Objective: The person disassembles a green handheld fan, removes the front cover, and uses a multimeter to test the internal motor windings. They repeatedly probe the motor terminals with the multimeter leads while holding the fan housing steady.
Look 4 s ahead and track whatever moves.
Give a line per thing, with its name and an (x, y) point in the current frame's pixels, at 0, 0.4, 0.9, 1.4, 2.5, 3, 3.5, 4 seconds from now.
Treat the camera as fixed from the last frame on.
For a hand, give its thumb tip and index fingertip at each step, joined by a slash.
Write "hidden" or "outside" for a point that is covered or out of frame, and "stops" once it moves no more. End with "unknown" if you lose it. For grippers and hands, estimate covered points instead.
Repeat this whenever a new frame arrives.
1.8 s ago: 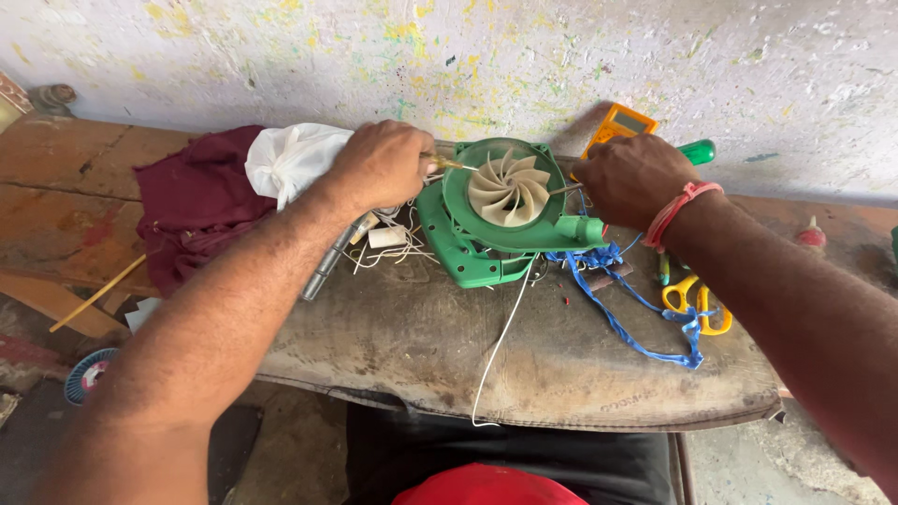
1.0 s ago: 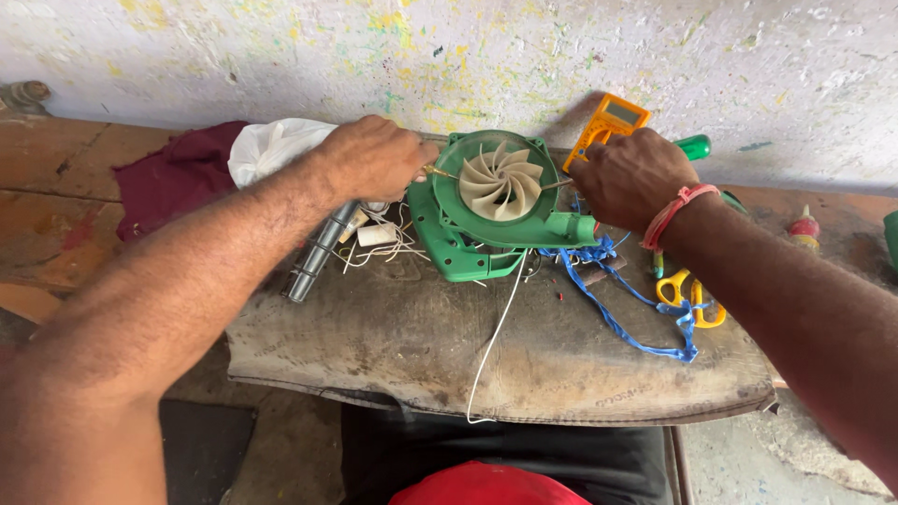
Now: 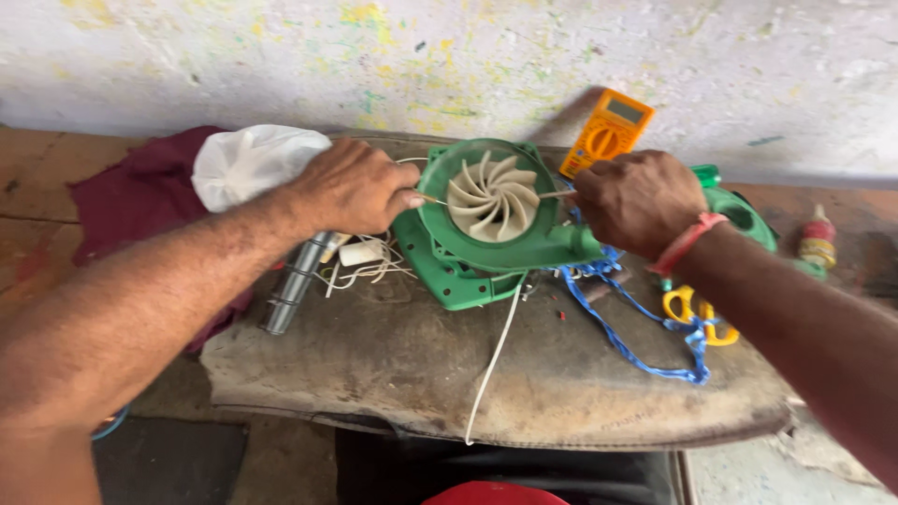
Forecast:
small yellowish screwdriver: (418, 195) (418, 193) (419, 194) (422, 192) (421, 179) (459, 182) (455, 178) (451, 175)
left hand: (419, 199)/(393, 197) (417, 201)/(394, 196) (418, 199)/(394, 195) (420, 198)/(397, 195) (415, 184)/(396, 176) (473, 236)/(481, 164) (522, 237)/(462, 209) (458, 189)/(442, 183)
right hand: (575, 198)/(596, 198) (571, 204)/(593, 205) (570, 207)/(593, 208) (573, 206)/(588, 207) (581, 197)/(593, 194) (589, 198)/(594, 196) (594, 194)/(597, 193) (595, 190)/(600, 192)

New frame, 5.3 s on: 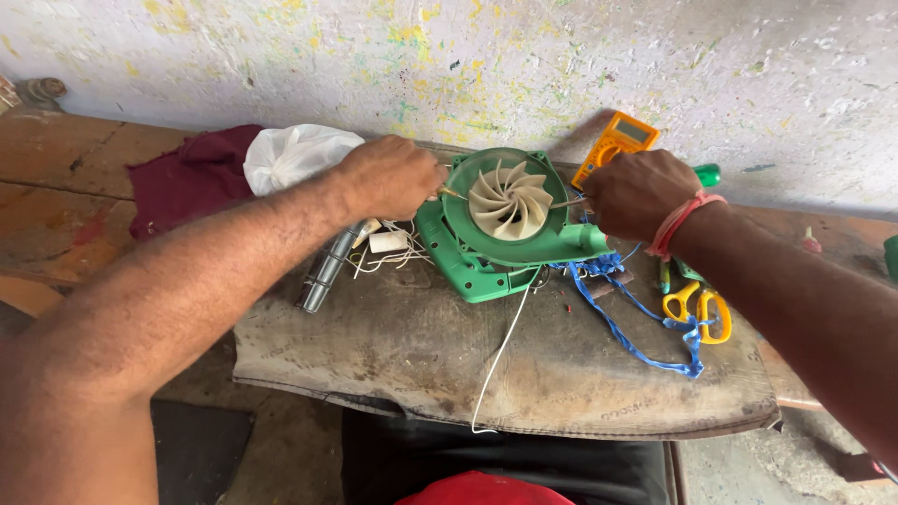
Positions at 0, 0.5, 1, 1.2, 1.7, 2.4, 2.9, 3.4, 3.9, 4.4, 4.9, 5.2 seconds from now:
small yellowish screwdriver: (443, 189) (439, 194) (433, 191) (433, 192) (432, 192) (418, 152) (474, 178) (463, 158) (429, 181) (436, 184) stops
left hand: (422, 188)/(414, 182) (438, 205)/(425, 193) (436, 203)/(423, 196) (434, 202)/(420, 198) (432, 203)/(416, 199) (411, 174)/(398, 160) (484, 228)/(483, 170) (474, 170)/(467, 167) (423, 186)/(425, 182) (437, 193)/(433, 184) (437, 193)/(419, 191) (434, 192)/(417, 191)
right hand: (608, 203)/(602, 206) (604, 209)/(606, 212) (583, 210)/(592, 213) (582, 212)/(587, 211) (581, 210)/(584, 211) (601, 205)/(595, 205) (601, 200)/(598, 202) (604, 199)/(606, 201) (602, 196)/(603, 199) (605, 198)/(607, 203) (600, 207)/(607, 202) (591, 203)/(601, 203)

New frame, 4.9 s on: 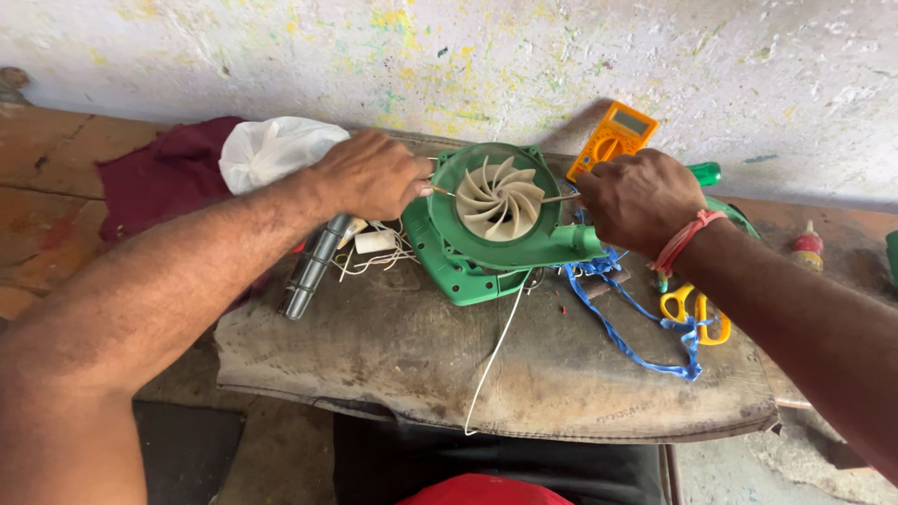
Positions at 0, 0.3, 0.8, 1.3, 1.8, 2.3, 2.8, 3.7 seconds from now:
small yellowish screwdriver: (431, 187) (424, 185) (425, 187) (427, 187) (426, 187) (425, 191) (464, 178) (467, 176)
left hand: (425, 189)/(407, 188) (422, 188)/(404, 188) (418, 189)/(399, 189) (421, 189)/(402, 189) (421, 189)/(401, 191) (422, 191)/(403, 189) (466, 224)/(473, 153) (504, 192)/(477, 184)
right hand: (593, 202)/(600, 197) (584, 198)/(594, 199) (574, 203)/(585, 204) (574, 204)/(582, 203) (573, 204)/(578, 204) (572, 203)/(584, 204) (586, 195)/(589, 196) (589, 201)/(596, 199)

